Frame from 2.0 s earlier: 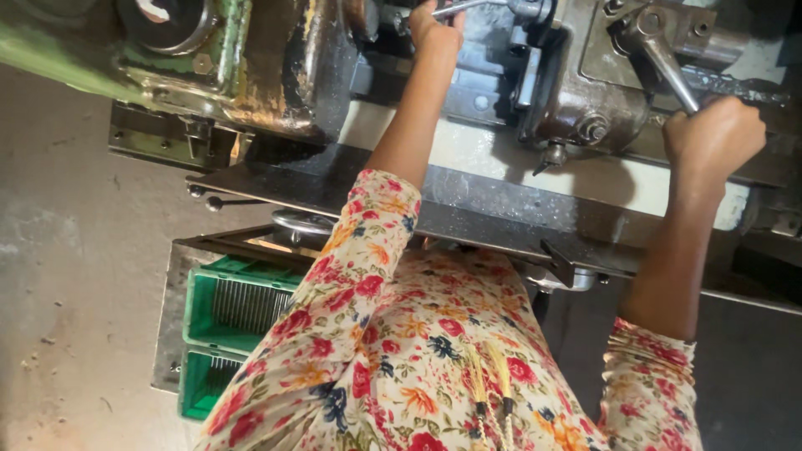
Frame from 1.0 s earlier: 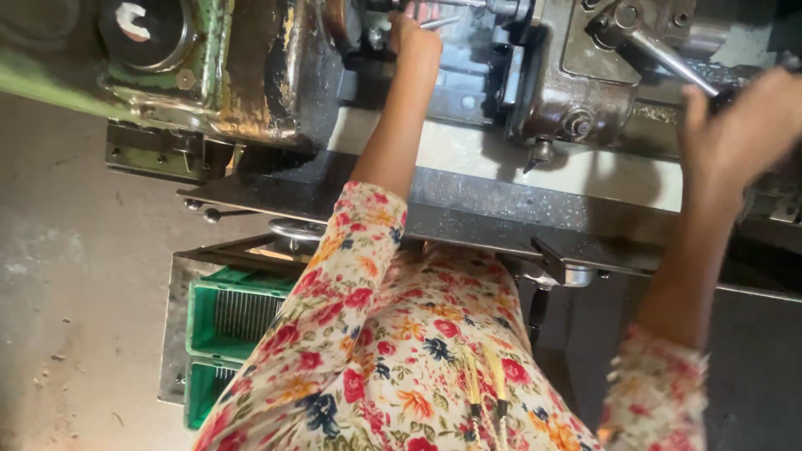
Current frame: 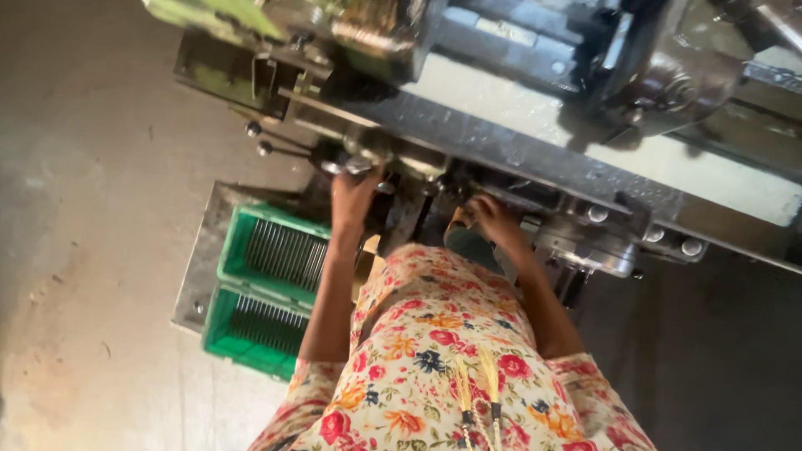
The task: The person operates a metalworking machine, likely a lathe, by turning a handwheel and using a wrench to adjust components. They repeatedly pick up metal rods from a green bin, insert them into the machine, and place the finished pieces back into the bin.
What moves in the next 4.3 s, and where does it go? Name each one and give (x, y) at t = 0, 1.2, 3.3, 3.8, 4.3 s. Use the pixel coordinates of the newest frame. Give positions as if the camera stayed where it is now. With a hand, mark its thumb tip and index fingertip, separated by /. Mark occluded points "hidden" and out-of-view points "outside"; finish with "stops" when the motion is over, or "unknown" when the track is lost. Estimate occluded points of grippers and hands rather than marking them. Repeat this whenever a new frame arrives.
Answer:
steel rod: (357, 168) (401, 218) hidden hidden hidden
small metal clamp collar: (356, 164) (407, 223) (539, 247) (544, 259) (458, 256)
small dark wrench: hidden (439, 207) hidden hidden (473, 259)
left hand: (381, 160)/(380, 157) (420, 209)/(408, 212) unknown
right hand: (479, 196)/(478, 193) (432, 206)/(437, 225) (522, 244)/(527, 241) (527, 257)/(530, 253) (465, 256)/(471, 250)

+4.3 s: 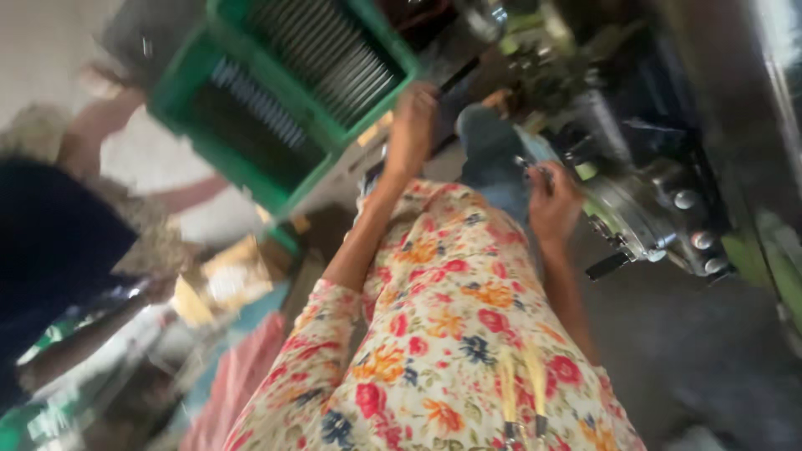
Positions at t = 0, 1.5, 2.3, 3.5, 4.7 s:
steel rod: (451, 80) (510, 71) (634, 84) (801, 33) outside
small metal clamp collar: (526, 165) hidden (644, 81) outside outside
small dark wrench: (540, 178) hidden (653, 119) outside hidden
left hand: (417, 98)/(425, 86) (537, 79)/(531, 71) (659, 108)/(652, 93) outside/(786, 56) outside
right hand: (536, 170)/(545, 167) (565, 136)/(556, 137) (641, 135)/(668, 119) outside outside

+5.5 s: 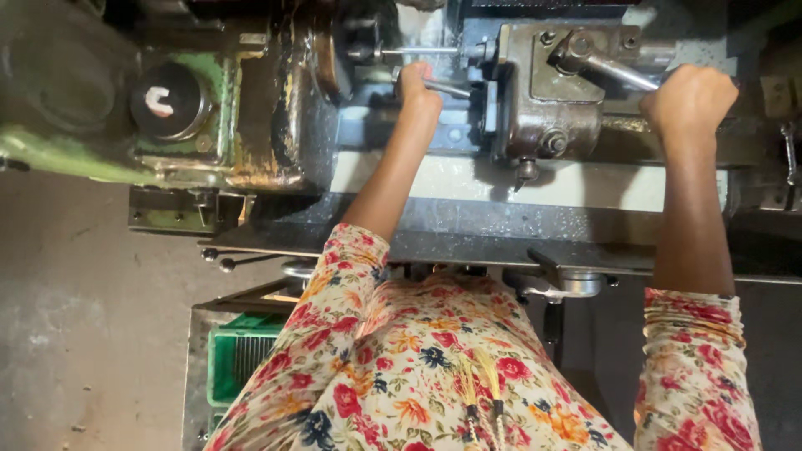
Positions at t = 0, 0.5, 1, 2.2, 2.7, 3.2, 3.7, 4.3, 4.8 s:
steel tailstock lever with black knob: (623, 74) (609, 87) (618, 81) (627, 71) (630, 73) (616, 85) (621, 78) (621, 78) hidden
steel rod: (421, 50) (430, 61) (434, 92) (434, 96) (421, 78) (420, 73) (416, 100) (263, 243) (329, 282)
steel rod: (441, 88) (433, 72) (439, 76) (436, 73) (426, 55) (433, 50) (423, 49) hidden hidden
small metal clamp collar: (399, 78) (401, 74) (403, 70) (403, 64) (385, 55) (379, 55) (374, 55) hidden hidden
small metal clamp collar: (378, 51) (386, 56) (392, 89) (389, 91) (376, 79) (378, 75) (381, 83) (268, 235) (336, 271)
left hand: (422, 38)/(414, 39) (415, 27)/(411, 26) (407, 45)/(406, 43) (402, 49)/(399, 48) (384, 38)/(389, 39) (389, 26)/(392, 26) (393, 42)/(399, 46) (296, 226)/(289, 226) (356, 253)/(357, 271)
right hand: (652, 96)/(672, 93) (625, 127)/(645, 128) (656, 111)/(668, 109) (674, 94)/(680, 90) (679, 99)/(680, 90) (650, 129)/(665, 121) (709, 144)/(768, 133) (524, 228)/(530, 223) (391, 246)/(381, 260)

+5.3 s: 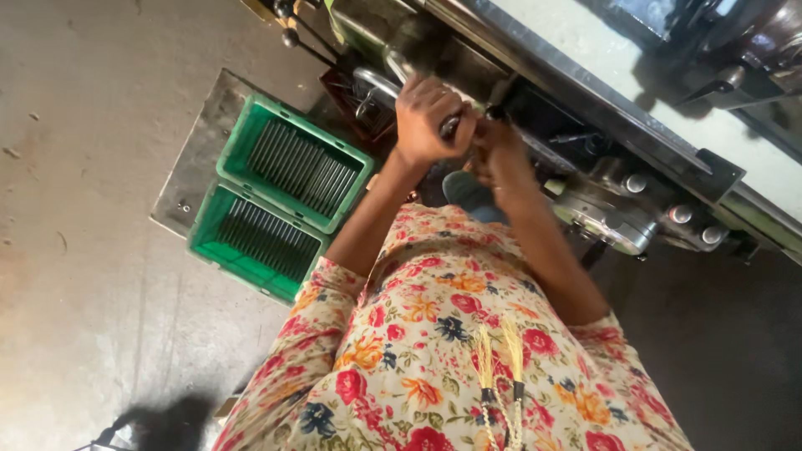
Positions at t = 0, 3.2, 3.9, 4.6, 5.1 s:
steel rod: hidden hidden (473, 148) (464, 158) (424, 182)
small metal clamp collar: (450, 127) (490, 216) (484, 137) (471, 149) (480, 172)
small dark wrench: (482, 123) (506, 215) (513, 154) (498, 169) (483, 220)
left hand: (467, 113)/(458, 115) (274, 208)/(277, 207) (469, 142)/(482, 147) (465, 151)/(482, 148) (466, 237)/(466, 206)
right hand: (483, 121)/(470, 134) (498, 214)/(506, 211) (507, 154)/(513, 152) (501, 172)/(511, 167) (468, 221)/(483, 234)

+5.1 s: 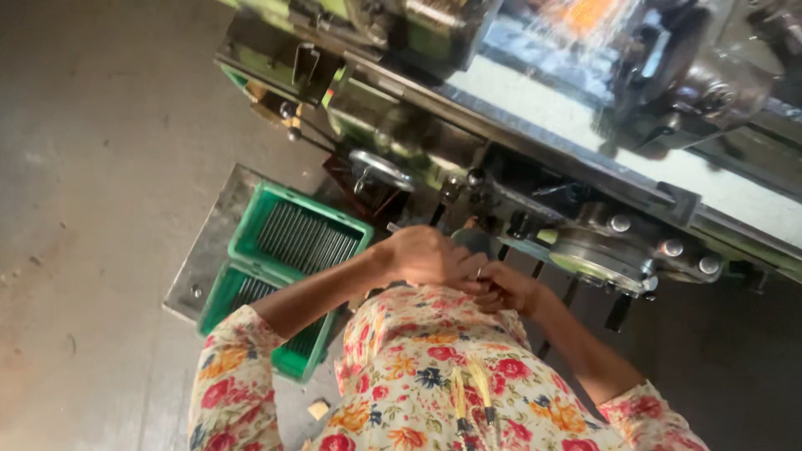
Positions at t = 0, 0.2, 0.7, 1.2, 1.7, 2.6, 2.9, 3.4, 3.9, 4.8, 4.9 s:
steel tailstock lever with black knob: hidden outside outside outside outside outside outside outside (782, 79) (752, 96) (757, 97)
steel rod: hidden hidden outside outside outside outside outside outside outside (585, 27) (581, 44)
steel rod: (420, 241) (419, 213) (431, 247) (432, 248) (457, 213) (553, 148) (560, 152) (531, 106) (585, 44) (561, 47) (567, 20)
small metal clamp collar: (470, 226) (474, 234) (435, 206) (452, 206) (460, 181) (571, 115) (587, 123) (533, 54) outside outside outside
small dark wrench: (481, 272) (476, 255) (464, 209) (479, 219) (500, 187) (621, 140) (625, 155) hidden hidden hidden hidden
left hand: (465, 288)/(462, 259) (471, 252)/(476, 229) (445, 200)/(440, 217) (469, 209)/(459, 222) (477, 184)/(467, 196) (593, 122)/(580, 139) (605, 129)/(573, 149) (555, 64)/(546, 70) outside outside outside
right hand: (467, 274)/(483, 286) (486, 223)/(492, 249) (464, 216)/(467, 202) (483, 234)/(483, 218) (504, 191)/(522, 189) (615, 127)/(634, 161) (646, 164)/(636, 177) outside (777, 126)/outside (750, 146)/(767, 153) (769, 145)/(779, 150)

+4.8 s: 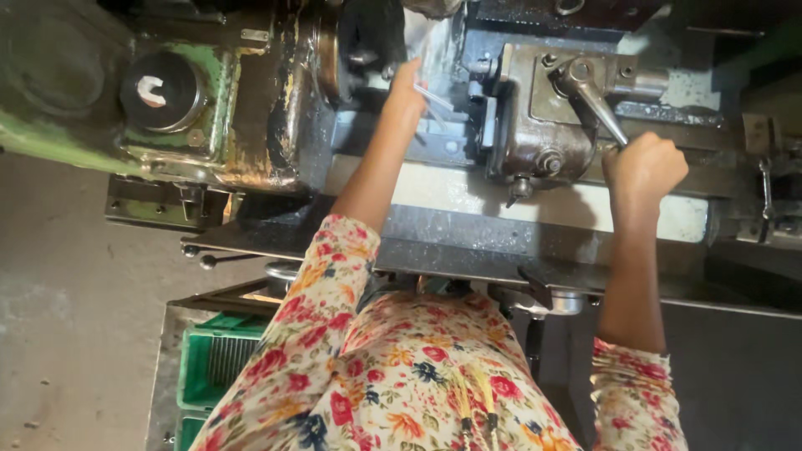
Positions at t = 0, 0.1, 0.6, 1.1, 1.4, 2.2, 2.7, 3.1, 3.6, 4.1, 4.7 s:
steel tailstock lever with black knob: (604, 113) (609, 112) (619, 100) (620, 98) (621, 96) (621, 98) (623, 99) (608, 116) (619, 104) (626, 106) (626, 106)
steel rod: (429, 96) (432, 111) (428, 94) (426, 96) (423, 93) (422, 82) (422, 72) (421, 71) (423, 68) (350, 120) (274, 283)
steel rod: (420, 113) (415, 87) (427, 83) (425, 85) (425, 83) (423, 74) (425, 63) (437, 65) (428, 60) stops
small metal clamp collar: (384, 84) (385, 87) (387, 99) (383, 101) (379, 98) (376, 90) (377, 87) (378, 85) (379, 82) (350, 106) (276, 278)
small metal clamp collar: (403, 74) (403, 73) (397, 74) (394, 75) (392, 72) (388, 64) stops
left hand: (418, 36)/(420, 38) (425, 53)/(426, 50) (402, 59)/(399, 56) (398, 61)/(395, 58) (397, 56)/(394, 55) (390, 47)/(391, 52) (388, 43)/(398, 43) (392, 39)/(400, 43) (396, 42)/(401, 46) (373, 111)/(367, 117) (297, 268)/(295, 267)
right hand: (624, 153)/(641, 155) (640, 147)/(651, 150) (661, 126)/(666, 123) (660, 123)/(666, 121) (660, 120)/(665, 118) (658, 123)/(667, 122) (666, 124)/(670, 117) (640, 157)/(648, 149) (655, 127)/(676, 115) (547, 266)/(568, 249) (426, 284)/(435, 282)

